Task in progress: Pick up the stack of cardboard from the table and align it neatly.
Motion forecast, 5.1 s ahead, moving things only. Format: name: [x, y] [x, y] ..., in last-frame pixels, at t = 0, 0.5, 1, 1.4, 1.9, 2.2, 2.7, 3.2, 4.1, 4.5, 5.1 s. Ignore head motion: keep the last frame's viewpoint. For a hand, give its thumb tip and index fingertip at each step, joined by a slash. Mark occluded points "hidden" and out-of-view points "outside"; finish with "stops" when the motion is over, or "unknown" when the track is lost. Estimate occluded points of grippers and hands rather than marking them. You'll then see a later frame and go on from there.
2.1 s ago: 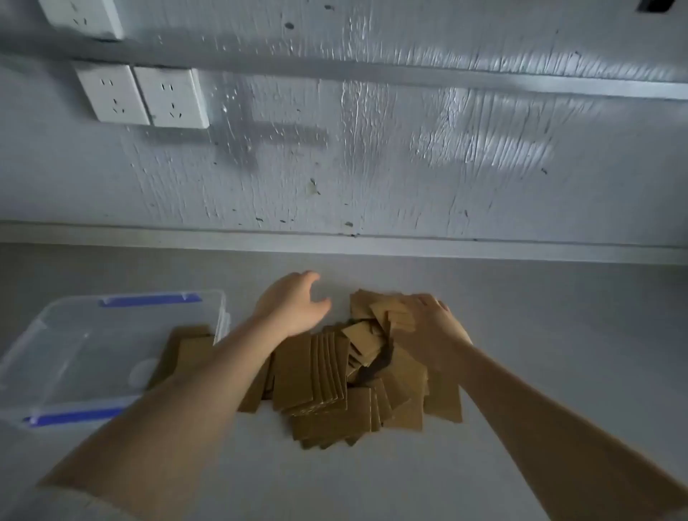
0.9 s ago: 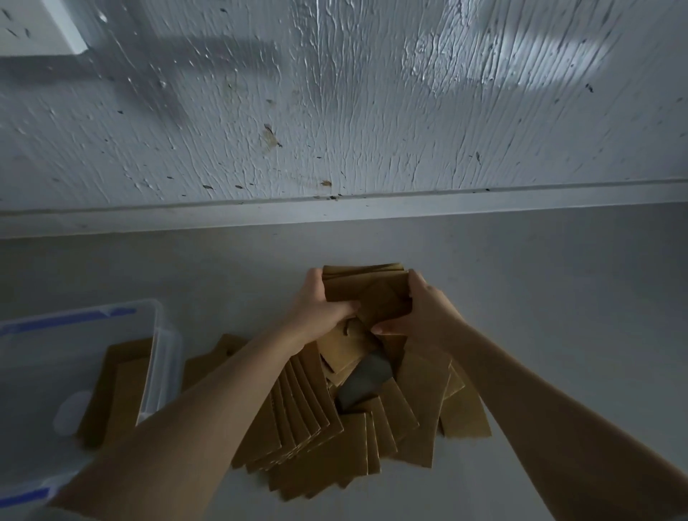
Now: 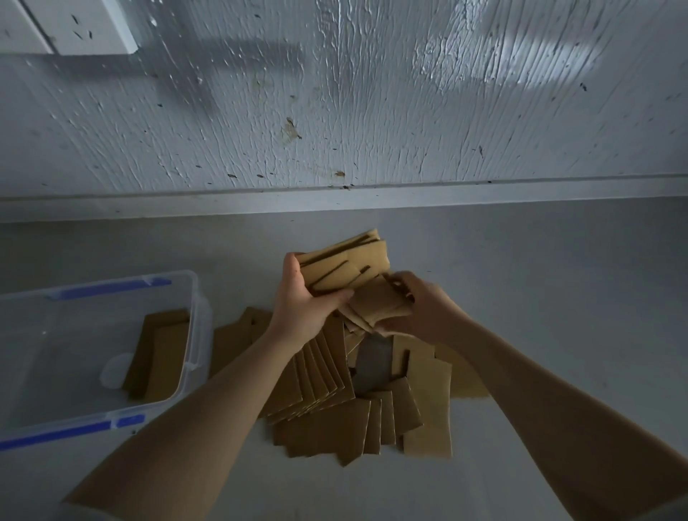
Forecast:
stack of brown cardboard pieces: [349, 275] [369, 290] [354, 296] [355, 294] [336, 282] [323, 292] [332, 293] [325, 282] [334, 281] [363, 256] [372, 216]
left hand: [353, 290]/[318, 258] [357, 319]/[347, 274] [354, 311]/[332, 263] [354, 306]/[337, 270] [356, 275]/[333, 260] [341, 283]/[318, 270] [348, 284]/[321, 270] [337, 270]/[317, 255] [354, 288]/[329, 256] [365, 274]/[350, 250] [366, 262]/[343, 228]
right hand: [376, 327]/[384, 273] [374, 318]/[392, 284] [365, 307]/[364, 276] [361, 304]/[371, 283] [356, 284]/[356, 295] [406, 286]/[398, 260] [353, 304]/[370, 258] [356, 289]/[377, 260] [374, 235]/[394, 223] [365, 235]/[380, 222] [358, 229]/[371, 208]

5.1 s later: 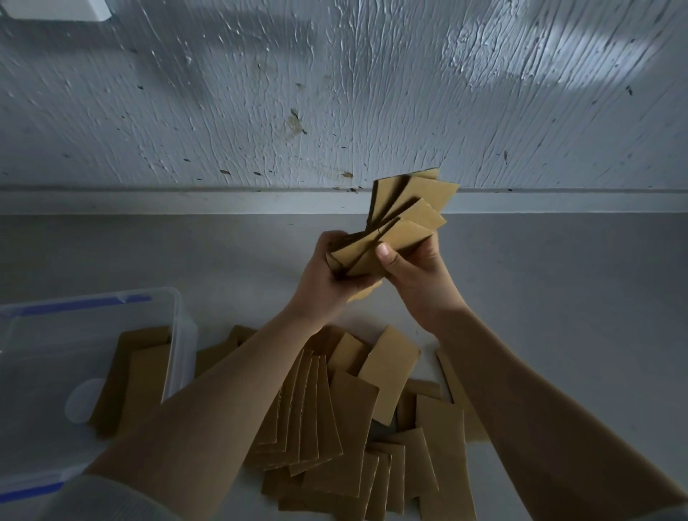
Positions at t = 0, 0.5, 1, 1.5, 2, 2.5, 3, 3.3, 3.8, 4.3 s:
stack of brown cardboard pieces: [387, 231] [369, 266] [370, 270] [367, 266] [360, 272] [334, 322] [327, 358] [329, 363] [340, 399] [344, 429]
left hand: [377, 283]/[352, 241] [363, 288]/[348, 237] [377, 280]/[344, 240] [383, 297]/[358, 238] [383, 303]/[358, 258] [364, 323]/[337, 280] [356, 349]/[325, 323] [359, 356]/[324, 326] [373, 403]/[344, 361] [376, 432]/[334, 378]
right hand: [372, 248]/[386, 221] [359, 281]/[401, 221] [384, 256]/[379, 237] [394, 240]/[371, 231] [379, 240]/[358, 251] [393, 343]/[437, 320] [382, 367]/[447, 333] [387, 364]/[418, 338] [411, 390]/[433, 381] [390, 422]/[435, 400]

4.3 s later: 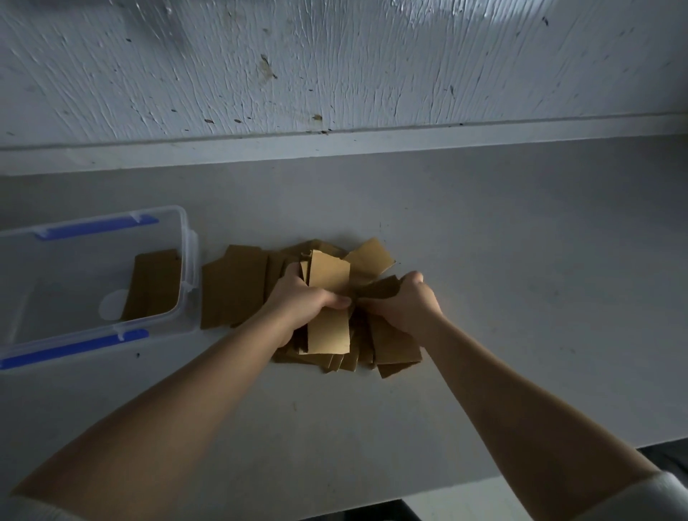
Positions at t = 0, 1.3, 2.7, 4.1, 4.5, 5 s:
stack of brown cardboard pieces: [327, 302] [304, 242] [330, 240] [404, 202] [402, 230] [409, 234]
left hand: [350, 295]/[317, 270] [328, 231]/[291, 208] [336, 217]/[323, 219] [406, 188]/[385, 160] [422, 235]/[377, 203] [434, 258]/[385, 207]
right hand: [363, 297]/[401, 285] [405, 201]/[447, 187] [367, 217]/[390, 220] [394, 246]/[418, 181] [395, 276]/[408, 224] [390, 275]/[408, 221]

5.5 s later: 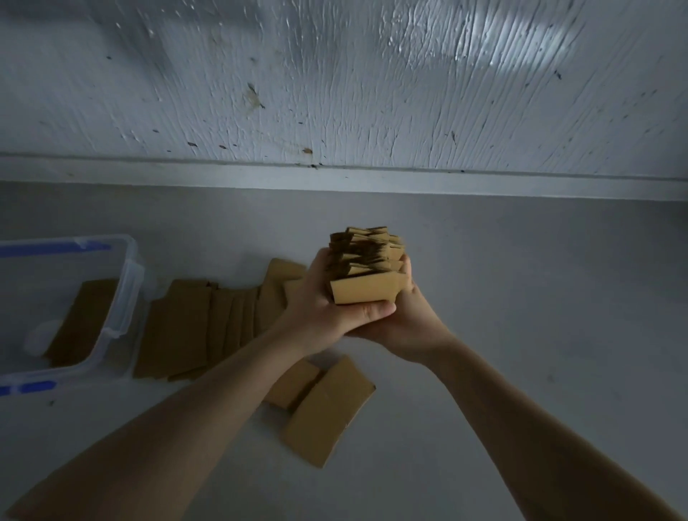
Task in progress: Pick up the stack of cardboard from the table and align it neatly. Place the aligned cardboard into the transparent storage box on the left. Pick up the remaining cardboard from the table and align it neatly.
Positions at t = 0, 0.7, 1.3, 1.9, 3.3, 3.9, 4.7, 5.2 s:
stack of brown cardboard pieces: [367, 269] [20, 234] outside outside outside stops
stack of brown cardboard pieces: [204, 327] [204, 327] [204, 327] [204, 327] [235, 319] [244, 316] [265, 310] [247, 327]
left hand: [390, 307]/[362, 256] outside outside outside [268, 325]/[209, 277] [234, 316]/[207, 276] [243, 303]/[216, 282] [215, 329]/[183, 291]
right hand: [336, 327]/[359, 253] outside/[17, 219] outside outside [302, 299]/[299, 281] [269, 293]/[292, 290] [303, 269]/[343, 247] [247, 309]/[284, 300]

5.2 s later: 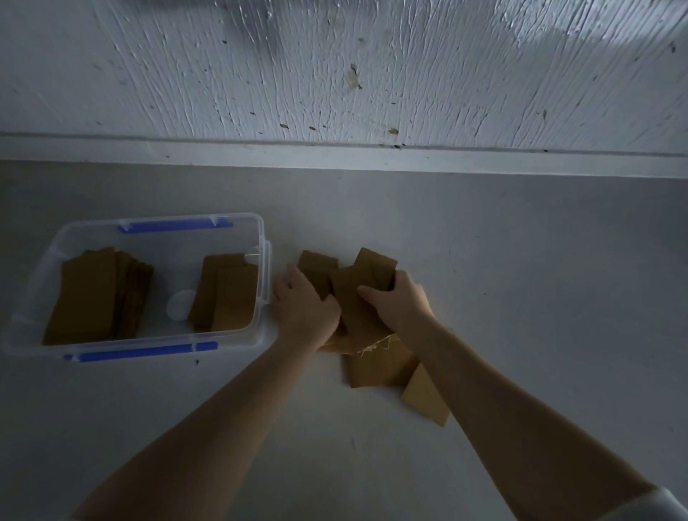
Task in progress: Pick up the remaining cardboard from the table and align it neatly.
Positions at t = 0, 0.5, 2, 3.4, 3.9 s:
stack of brown cardboard pieces: [346, 301] [351, 303] [372, 276] [374, 268] [377, 279]
left hand: [328, 301]/[292, 266] [344, 287]/[316, 273] [357, 250]/[343, 249] [390, 269]/[355, 241] [389, 305]/[365, 257]
right hand: [357, 283]/[383, 276] [360, 285]/[380, 273] [394, 255]/[403, 234] [363, 292]/[394, 232] [356, 291]/[377, 262]

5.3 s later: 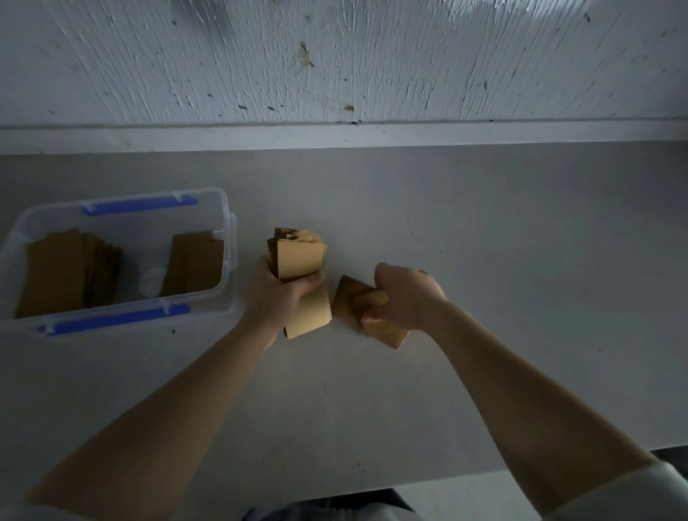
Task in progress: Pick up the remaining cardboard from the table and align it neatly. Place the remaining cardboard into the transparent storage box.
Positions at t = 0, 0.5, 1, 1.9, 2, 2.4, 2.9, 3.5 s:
stack of brown cardboard pieces: [300, 279] [324, 262] [340, 237] [350, 227] [339, 216] [194, 194] [144, 265] [136, 270]
left hand: [323, 275]/[301, 255] [337, 250]/[314, 236] [367, 258]/[328, 224] [362, 237]/[342, 206] [350, 212]/[330, 188] [190, 153]/[189, 161] [72, 243]/[79, 236] [58, 246]/[83, 244]
right hand: [361, 312]/[378, 285] [349, 241]/[349, 248] [325, 254]/[362, 213] [349, 264]/[356, 220] [332, 241]/[346, 206] [190, 191]/[209, 174] [119, 257]/[176, 246] [124, 262]/[151, 256]

